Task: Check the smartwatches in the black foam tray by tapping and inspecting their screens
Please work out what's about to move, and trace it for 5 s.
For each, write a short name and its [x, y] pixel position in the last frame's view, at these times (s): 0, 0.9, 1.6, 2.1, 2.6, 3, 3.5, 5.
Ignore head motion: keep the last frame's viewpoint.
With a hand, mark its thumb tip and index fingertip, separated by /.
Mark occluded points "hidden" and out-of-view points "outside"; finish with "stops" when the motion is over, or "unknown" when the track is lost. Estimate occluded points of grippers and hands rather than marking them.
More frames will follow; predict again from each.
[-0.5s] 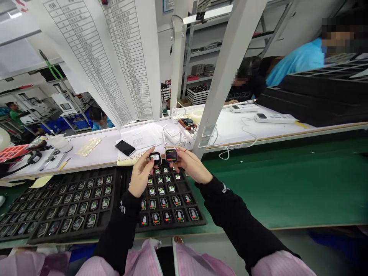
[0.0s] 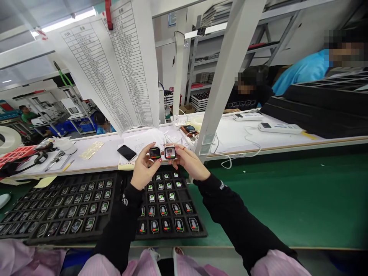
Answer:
smartwatch body: [155, 153] [158, 150] [164, 178] [152, 203] [159, 206] [153, 196] [144, 198] [132, 169]
smartwatch body: [170, 153] [176, 148] [183, 162] [185, 177] [183, 193] hidden hidden hidden
clear protective screen film: hidden hidden hidden hidden hidden hidden [145, 197] [157, 190]
left hand: [162, 159]/[155, 144] [165, 155]/[157, 140] [169, 183]/[160, 169] [154, 206]/[146, 193] [165, 211]/[154, 197] [159, 201]/[148, 187] [152, 207]/[143, 190] [138, 174]/[130, 158]
right hand: [174, 147]/[164, 145] [177, 155]/[168, 139] [187, 166]/[175, 155] [186, 182]/[179, 171] [184, 198]/[183, 190] [170, 194]/[167, 188] [150, 198]/[149, 200] [159, 186]/[160, 186]

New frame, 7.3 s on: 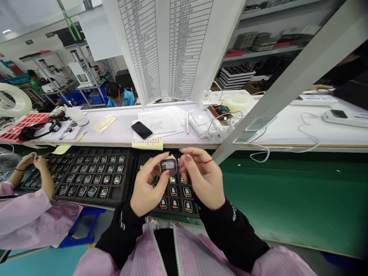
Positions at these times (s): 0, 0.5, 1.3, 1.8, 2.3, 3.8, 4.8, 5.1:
smartwatch body: [168, 166] [172, 169] [157, 169] [151, 177] stops
smartwatch body: [163, 177] [163, 177] [163, 177] [163, 177] [164, 175] [175, 172] [172, 176] [169, 176]
left hand: [169, 172]/[169, 154] [174, 179]/[173, 155] [162, 175]/[158, 161] [153, 180]/[154, 171] [165, 181]/[163, 171] [174, 173]/[173, 168] [174, 177]/[171, 173] [172, 178]/[167, 172]
right hand: [182, 157]/[177, 153] [174, 177]/[166, 161] [189, 177]/[184, 167] [192, 184]/[188, 180] [183, 173]/[185, 174] [184, 173]/[182, 169] [188, 179]/[181, 169] [195, 181]/[182, 166]

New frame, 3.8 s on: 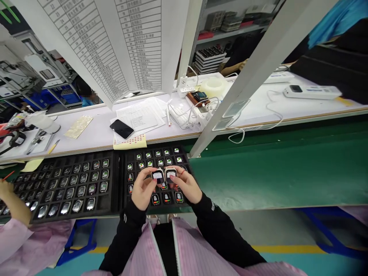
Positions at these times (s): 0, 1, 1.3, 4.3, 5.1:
smartwatch body: [158, 177] [155, 183] [150, 185] hidden hidden
smartwatch body: [171, 176] [171, 181] [172, 185] hidden hidden
left hand: [157, 178]/[156, 171] [157, 183]/[154, 177] [155, 185]/[150, 178] unknown
right hand: [168, 176]/[166, 170] [172, 182]/[164, 170] [177, 188]/[163, 169] unknown

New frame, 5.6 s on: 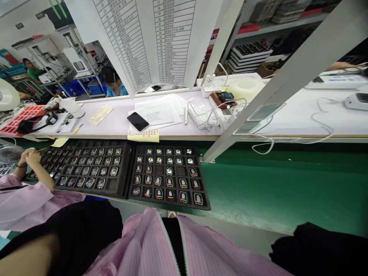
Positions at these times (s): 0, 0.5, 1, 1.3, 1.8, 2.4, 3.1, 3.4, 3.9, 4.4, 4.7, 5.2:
smartwatch body: hidden [139, 179] [173, 162] [170, 161] [165, 144] [167, 139] [163, 136] [165, 137] [164, 139] [165, 139] [165, 141] [158, 158]
smartwatch body: hidden [206, 166] [191, 162] [189, 158] [192, 142] [192, 140] [185, 138] [185, 138] [183, 139] [182, 139] [182, 140] [181, 161]

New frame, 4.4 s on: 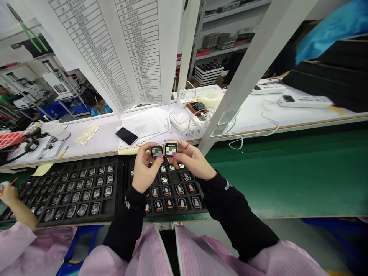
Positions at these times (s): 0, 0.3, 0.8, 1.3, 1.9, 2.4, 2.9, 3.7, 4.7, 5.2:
smartwatch body: [156, 152] [156, 153] [152, 170] [156, 180] [155, 180] [155, 180] [155, 180] [155, 180] hidden hidden
smartwatch body: [171, 150] [171, 150] [174, 169] [174, 178] hidden hidden hidden hidden hidden hidden
smartwatch body: [134, 172] [134, 172] [134, 172] [134, 172] [134, 170] [136, 171] [135, 169] [146, 167] [154, 182] [155, 186]
smartwatch body: [164, 179] [164, 179] [164, 179] [164, 179] [164, 179] [163, 175] [162, 174] [162, 172] [166, 182] [169, 186]
left hand: [163, 156]/[156, 145] [161, 153]/[156, 146] [157, 172]/[152, 164] [158, 184]/[156, 175] [139, 175]/[132, 169] [138, 177]/[134, 169] [139, 172]/[137, 169] [152, 173]/[148, 166] [157, 185]/[156, 176] [156, 188]/[155, 178]
right hand: [171, 153]/[165, 142] [170, 153]/[164, 142] [172, 172]/[170, 160] [174, 181]/[173, 172] [166, 177]/[166, 178] [157, 174]/[157, 172] unknown

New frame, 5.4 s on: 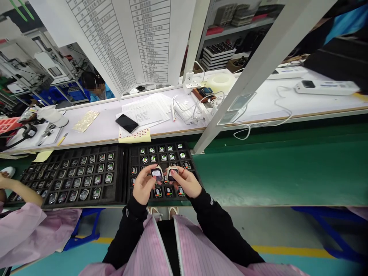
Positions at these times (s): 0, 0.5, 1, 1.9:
smartwatch body: [157, 175] [157, 174] [159, 173] [152, 163]
smartwatch body: [173, 174] [169, 174] [172, 172] [188, 186]
left hand: [157, 176]/[156, 167] [159, 176]/[157, 166] [158, 170]/[158, 164] [159, 167]/[152, 157]
right hand: [171, 171]/[166, 171] [170, 169]/[162, 168] [169, 172]/[166, 167] [187, 204]/[175, 173]

